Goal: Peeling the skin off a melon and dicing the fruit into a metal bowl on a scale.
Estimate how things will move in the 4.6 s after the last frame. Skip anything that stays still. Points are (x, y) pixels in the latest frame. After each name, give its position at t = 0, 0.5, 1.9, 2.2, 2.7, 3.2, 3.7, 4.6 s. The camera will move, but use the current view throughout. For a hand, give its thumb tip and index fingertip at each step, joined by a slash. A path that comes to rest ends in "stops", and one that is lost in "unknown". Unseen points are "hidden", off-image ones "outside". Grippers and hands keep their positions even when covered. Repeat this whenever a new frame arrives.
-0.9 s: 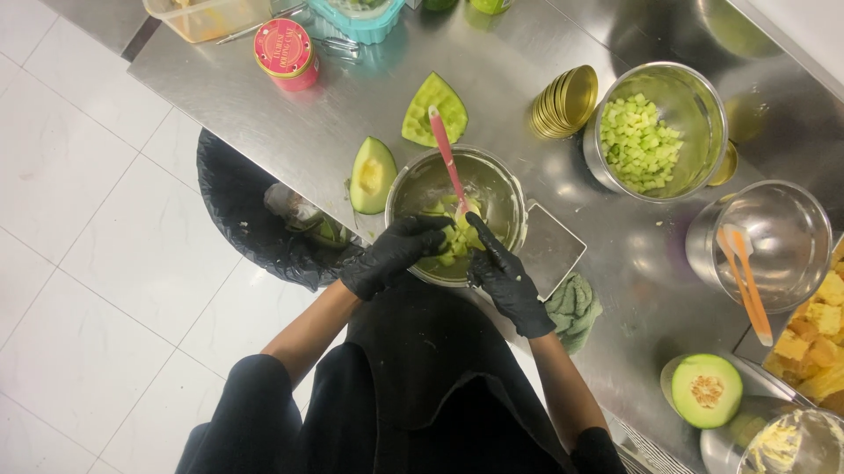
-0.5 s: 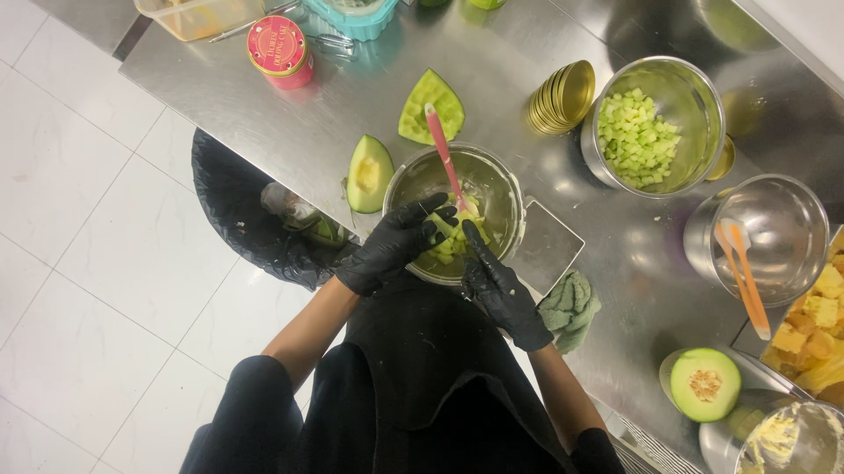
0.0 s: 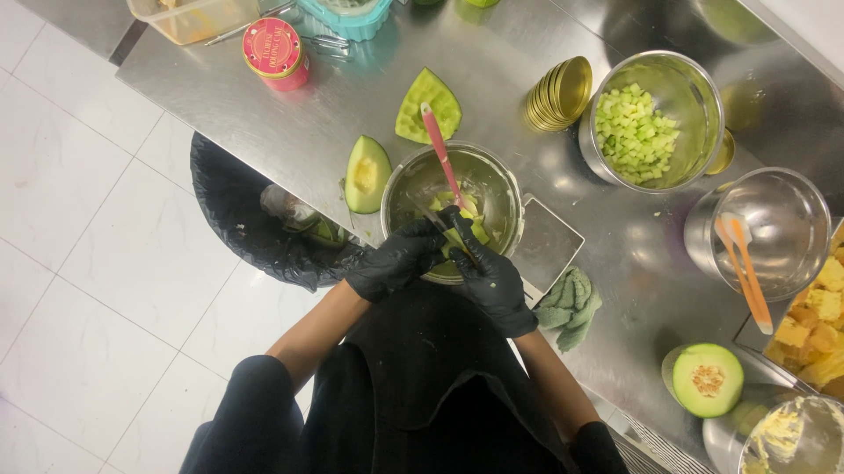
steel mixing bowl with melon chunks and cream residue: (451, 212) (455, 209) (453, 210) (453, 210) (453, 210) (424, 209) (422, 206) (316, 187)
pink spatula: (443, 155) (443, 155) (443, 155) (443, 155) (443, 155) (418, 158) (470, 218) outside
knife with yellow handle: (446, 234) (515, 241) (601, 333) (637, 326) (608, 280) (545, 291) stops
green cloth: (570, 307) (570, 307) (588, 330) (603, 331) (602, 287) (579, 301) stops
left hand: (444, 243)/(459, 214) (429, 208)/(434, 174) (595, 307)/(600, 316) (588, 326)/(595, 299) (455, 293)/(461, 279) (369, 235)/(373, 229) (375, 239)/(372, 208) (307, 233)/(311, 212)
right hand: (451, 258)/(458, 219) (528, 234)/(515, 223) (598, 323)/(614, 314) (612, 316)/(621, 309) (600, 289)/(638, 279) (388, 113)/(396, 102) (516, 251)/(507, 225) (522, 200)/(539, 151)

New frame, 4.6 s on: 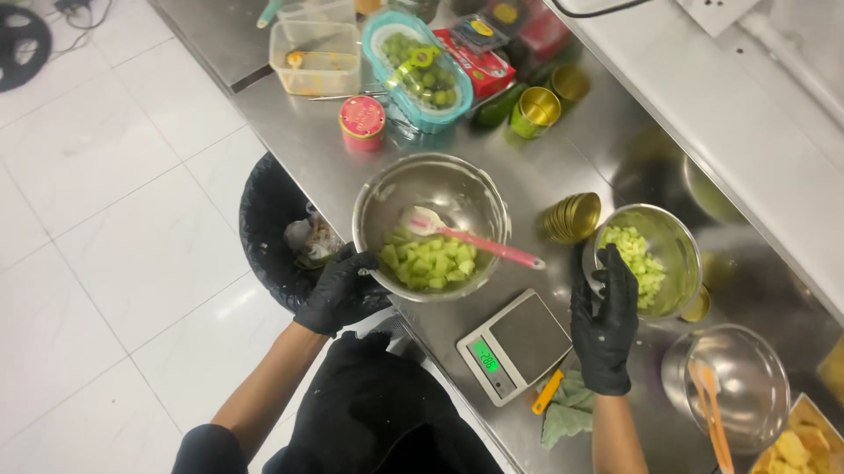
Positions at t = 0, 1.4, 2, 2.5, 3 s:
steel mixing bowl with melon chunks and cream residue: (431, 226) outside stops
clear chopper bowl with gray lid: (486, 9) (486, 9) (486, 9) outside outside
left hand: (377, 262)/(382, 247) (175, 77)/(189, 84) (134, 67)/(149, 80) outside/(183, 7) outside
right hand: (570, 285)/(597, 250) outside outside outside/(460, 6) outside

